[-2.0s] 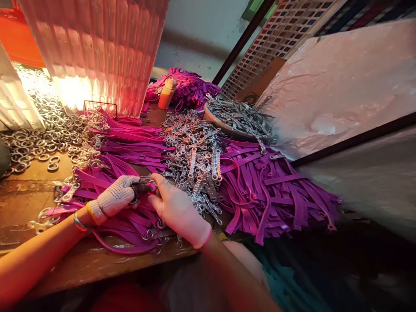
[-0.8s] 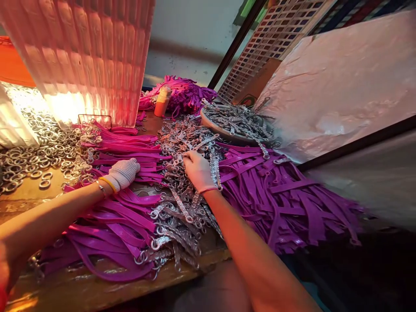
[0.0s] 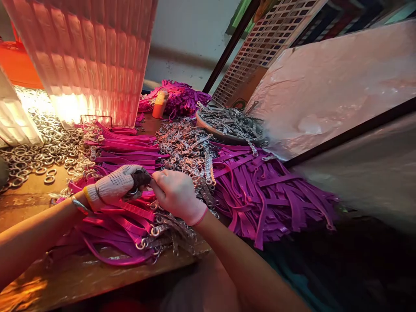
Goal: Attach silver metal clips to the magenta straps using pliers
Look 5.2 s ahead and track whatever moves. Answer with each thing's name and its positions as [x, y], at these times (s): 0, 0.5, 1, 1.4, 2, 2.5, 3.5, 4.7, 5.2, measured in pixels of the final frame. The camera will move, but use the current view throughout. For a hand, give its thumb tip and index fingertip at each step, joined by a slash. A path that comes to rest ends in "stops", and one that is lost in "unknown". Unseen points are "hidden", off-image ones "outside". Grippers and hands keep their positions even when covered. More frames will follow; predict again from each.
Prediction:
bunch of silver metal hooks: hidden [147, 192] [143, 195] [128, 177] hidden hidden hidden [119, 216] [119, 216]
magenta strap: [107, 192] [111, 200] [111, 194] [117, 193] hidden hidden hidden hidden hidden
magenta strap: hidden hidden hidden hidden hidden hidden [119, 166] [94, 187] [99, 185]
silver metal clip: [153, 177] [159, 179] [156, 187] hidden hidden hidden hidden hidden hidden
left hand: [145, 182]/[143, 187] [154, 188]/[153, 188] [156, 188]/[154, 191] [138, 160]/[142, 167] [115, 192]/[121, 191] [120, 189]/[127, 189] [151, 169]/[152, 168] [134, 202]/[131, 210] [134, 213]/[132, 215]
right hand: [150, 181]/[154, 184] [162, 179]/[162, 186] [153, 191]/[156, 196] [167, 178]/[165, 184] [155, 191]/[157, 198] [140, 198]/[142, 206] [160, 189]/[154, 185] [135, 206]/[138, 192] [138, 213]/[141, 211]

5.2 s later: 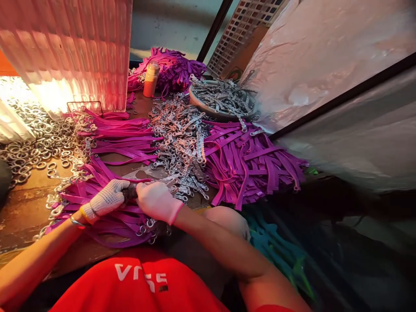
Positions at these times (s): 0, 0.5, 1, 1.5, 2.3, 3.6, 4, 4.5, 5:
bunch of silver metal hooks: [124, 199] [124, 200] [125, 200] [126, 205] [120, 211] hidden [123, 187] hidden hidden
magenta strap: [101, 176] [118, 180] hidden hidden hidden hidden hidden hidden hidden
magenta strap: hidden hidden hidden hidden hidden [115, 148] [99, 168] [103, 171] [110, 168]
silver metal clip: hidden hidden [196, 136] [132, 184] [134, 194] [165, 158] [144, 170] [136, 177] hidden
right hand: [139, 195]/[142, 192] [165, 161]/[172, 164] [197, 134]/[195, 135] [133, 192]/[127, 185] [138, 193]/[129, 186] [171, 160]/[164, 155] [142, 179]/[137, 176] [139, 181]/[135, 178] [134, 195]/[137, 190]

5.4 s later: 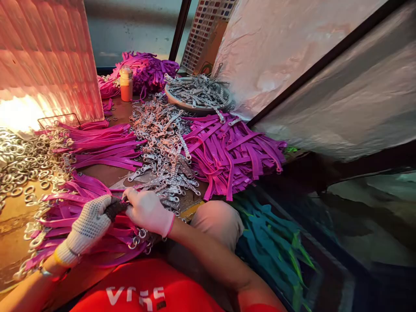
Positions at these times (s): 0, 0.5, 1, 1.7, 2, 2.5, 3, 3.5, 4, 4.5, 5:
bunch of silver metal hooks: hidden hidden [88, 202] [110, 222] [112, 216] [114, 207] [116, 199] hidden hidden hidden hidden
magenta strap: [84, 187] [108, 196] [114, 196] hidden hidden hidden hidden hidden hidden hidden hidden
magenta strap: hidden hidden hidden hidden hidden hidden hidden [100, 165] [80, 180] [84, 178] [84, 179]
silver metal clip: hidden hidden [163, 180] [119, 194] [124, 184] [118, 198] [132, 178] [138, 173] [122, 184] [119, 187] hidden
right hand: [126, 204]/[126, 198] [129, 210]/[139, 206] [171, 183]/[171, 183] [122, 200]/[117, 192] [126, 192]/[125, 186] [120, 200]/[115, 192] [132, 189]/[137, 194] [145, 177]/[138, 173] [125, 190]/[123, 190] [124, 192]/[123, 191] [124, 202]/[124, 198]

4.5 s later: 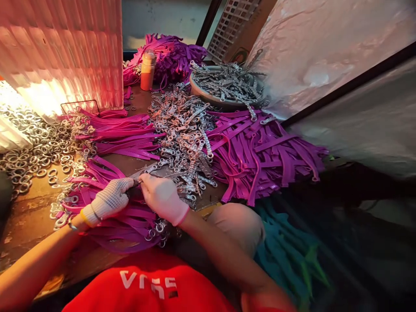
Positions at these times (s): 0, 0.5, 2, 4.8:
right hand: [144, 184]/[142, 183] [143, 194]/[143, 189] [146, 187]/[139, 183] unknown

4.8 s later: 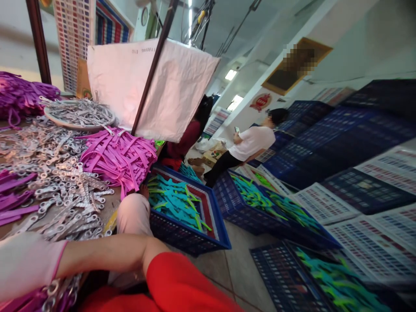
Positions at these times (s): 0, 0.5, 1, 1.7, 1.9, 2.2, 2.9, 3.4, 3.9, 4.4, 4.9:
silver metal clip: hidden hidden hidden [14, 244] outside outside outside [0, 269] [47, 204] [4, 256] hidden

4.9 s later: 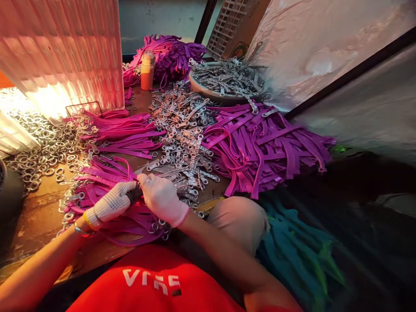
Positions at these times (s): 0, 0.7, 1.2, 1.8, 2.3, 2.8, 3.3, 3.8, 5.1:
magenta strap: [114, 159] [116, 158] [117, 178] hidden hidden hidden hidden hidden hidden
silver metal clip: hidden hidden hidden [173, 165] [134, 197] [136, 191] [161, 177] [161, 168] [156, 179]
left hand: [138, 197]/[139, 199] [133, 197]/[138, 199] [100, 174]/[104, 170] [133, 186]/[136, 183] [136, 191]/[136, 200] unknown
right hand: [144, 184]/[141, 181] [138, 197]/[145, 191] [175, 162]/[183, 163] [177, 157]/[174, 156] [139, 195]/[123, 190] [143, 190]/[132, 190] [157, 181]/[153, 175] [166, 169]/[163, 165] [159, 186]/[160, 190]

